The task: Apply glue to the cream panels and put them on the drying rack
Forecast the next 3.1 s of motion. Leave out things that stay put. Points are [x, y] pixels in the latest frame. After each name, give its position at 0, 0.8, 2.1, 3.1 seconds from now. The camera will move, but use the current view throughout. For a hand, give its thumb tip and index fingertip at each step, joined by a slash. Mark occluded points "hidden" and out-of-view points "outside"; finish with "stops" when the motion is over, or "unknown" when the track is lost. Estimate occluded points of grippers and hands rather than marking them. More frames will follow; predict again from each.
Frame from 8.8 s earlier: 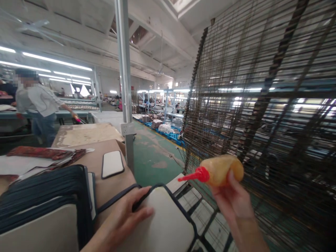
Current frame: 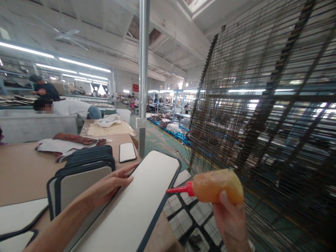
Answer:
glue squeeze bottle with red nozzle: [215, 187] [208, 193] [203, 204] [205, 187]
cream panel with dark border: [134, 206] [135, 206] [142, 194] [145, 187]
left hand: [138, 180]/[141, 164] [142, 172]/[142, 159] [145, 158]/[144, 149] [144, 156]/[143, 147]
right hand: [223, 189]/[224, 175] [215, 196]/[217, 187] [209, 205]/[213, 188] [211, 187]/[211, 174]

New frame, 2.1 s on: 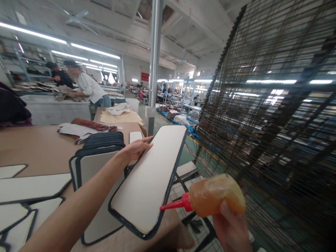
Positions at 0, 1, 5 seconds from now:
glue squeeze bottle with red nozzle: [214, 195] [219, 179] [224, 216]
cream panel with dark border: [151, 178] [154, 173] [163, 163]
right hand: [221, 198]/[226, 181] [226, 180]/[226, 167] [233, 216]/[229, 212]

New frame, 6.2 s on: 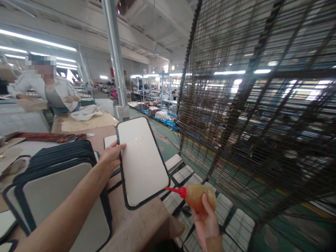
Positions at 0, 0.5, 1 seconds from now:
glue squeeze bottle with red nozzle: [198, 197] [191, 196] [200, 173]
cream panel with dark border: [142, 161] [145, 168] [149, 176]
right hand: [203, 193]/[203, 191] [196, 192]/[194, 190] [208, 170]/[207, 167]

